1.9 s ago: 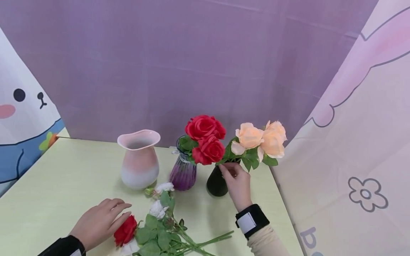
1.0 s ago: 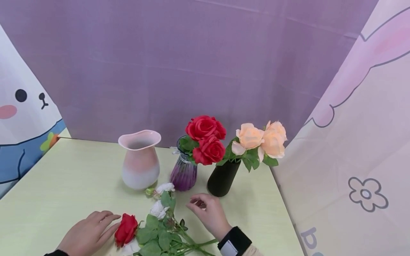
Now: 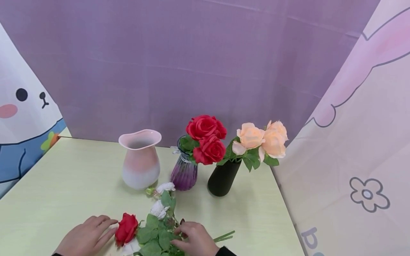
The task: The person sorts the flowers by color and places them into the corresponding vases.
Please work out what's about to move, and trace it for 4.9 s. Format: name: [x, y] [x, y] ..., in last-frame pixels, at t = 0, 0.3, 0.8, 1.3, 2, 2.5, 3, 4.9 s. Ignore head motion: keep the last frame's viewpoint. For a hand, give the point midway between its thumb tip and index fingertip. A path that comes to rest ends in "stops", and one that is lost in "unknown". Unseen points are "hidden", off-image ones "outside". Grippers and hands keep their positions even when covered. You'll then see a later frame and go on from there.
peach rose: hidden hidden hidden hidden [152, 251] [137, 251] [138, 248] hidden
left hand: [123, 224] [123, 226] [123, 226] [123, 227] [122, 229] [116, 233] [120, 232] [127, 207]
right hand: [174, 233] [171, 240] [166, 255] [165, 255] [169, 243] [173, 233] [178, 229] unknown

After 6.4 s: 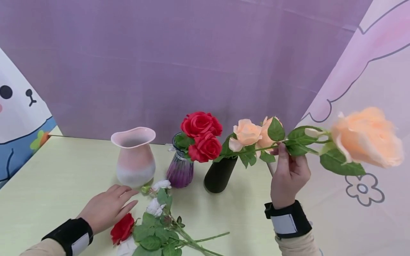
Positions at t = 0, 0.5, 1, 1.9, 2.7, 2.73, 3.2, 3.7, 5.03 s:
peach rose: hidden hidden [273, 145] [263, 141] [248, 143] stops
left hand: [137, 195] [138, 198] [141, 201] [142, 204] [133, 205] [132, 205] [125, 207] [126, 209] [122, 214]

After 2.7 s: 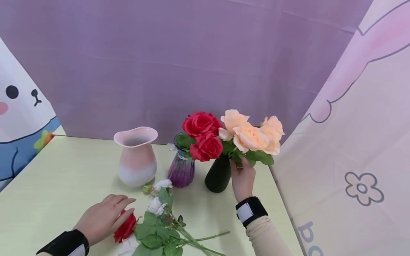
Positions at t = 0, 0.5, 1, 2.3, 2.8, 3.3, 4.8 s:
white rose sprig with two blooms and a bud: [163, 201] [163, 201] [163, 201] [163, 201] [163, 201] [165, 203] [179, 162]
left hand: [134, 203] [127, 205] [128, 207] [124, 212] [124, 213] [123, 215] [121, 213]
right hand: [231, 156] [228, 165] [207, 179] [179, 214] [177, 213] [177, 218] [187, 181]

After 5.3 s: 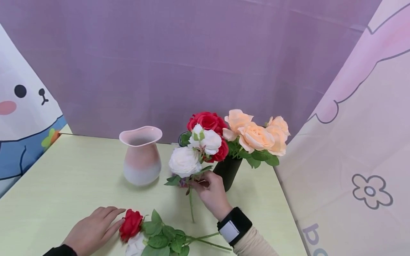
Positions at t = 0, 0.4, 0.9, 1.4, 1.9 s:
white rose sprig with two blooms and a bud: [195, 156] [197, 155] [197, 147] [202, 136] [227, 124]
left hand: [127, 214] [126, 212] [126, 206] [124, 203] [122, 199]
right hand: [192, 178] [192, 178] [190, 168] [190, 155] [199, 145]

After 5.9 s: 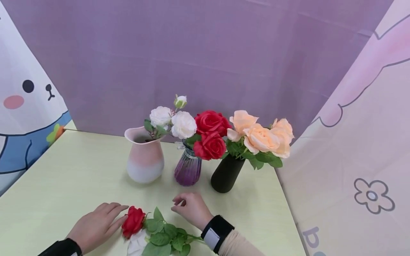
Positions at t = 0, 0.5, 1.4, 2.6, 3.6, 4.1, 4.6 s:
red rose: [135, 222] [135, 222] [135, 222] [151, 173] [222, 156] [279, 142] [253, 146]
left hand: [127, 210] [130, 214] [129, 216] [133, 205] [144, 185] [150, 183] [150, 186]
right hand: [173, 200] [176, 215] [178, 225] [185, 194] unknown

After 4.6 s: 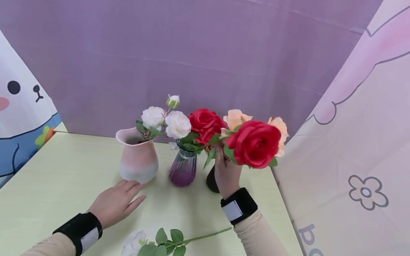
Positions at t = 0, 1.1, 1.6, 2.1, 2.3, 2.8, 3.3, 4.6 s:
red rose: [250, 144] [211, 144] [208, 144] stops
left hand: [144, 189] [153, 200] [147, 200] [136, 199] [132, 200] [123, 208] [120, 214] [120, 219]
right hand: [214, 142] [197, 148] unknown

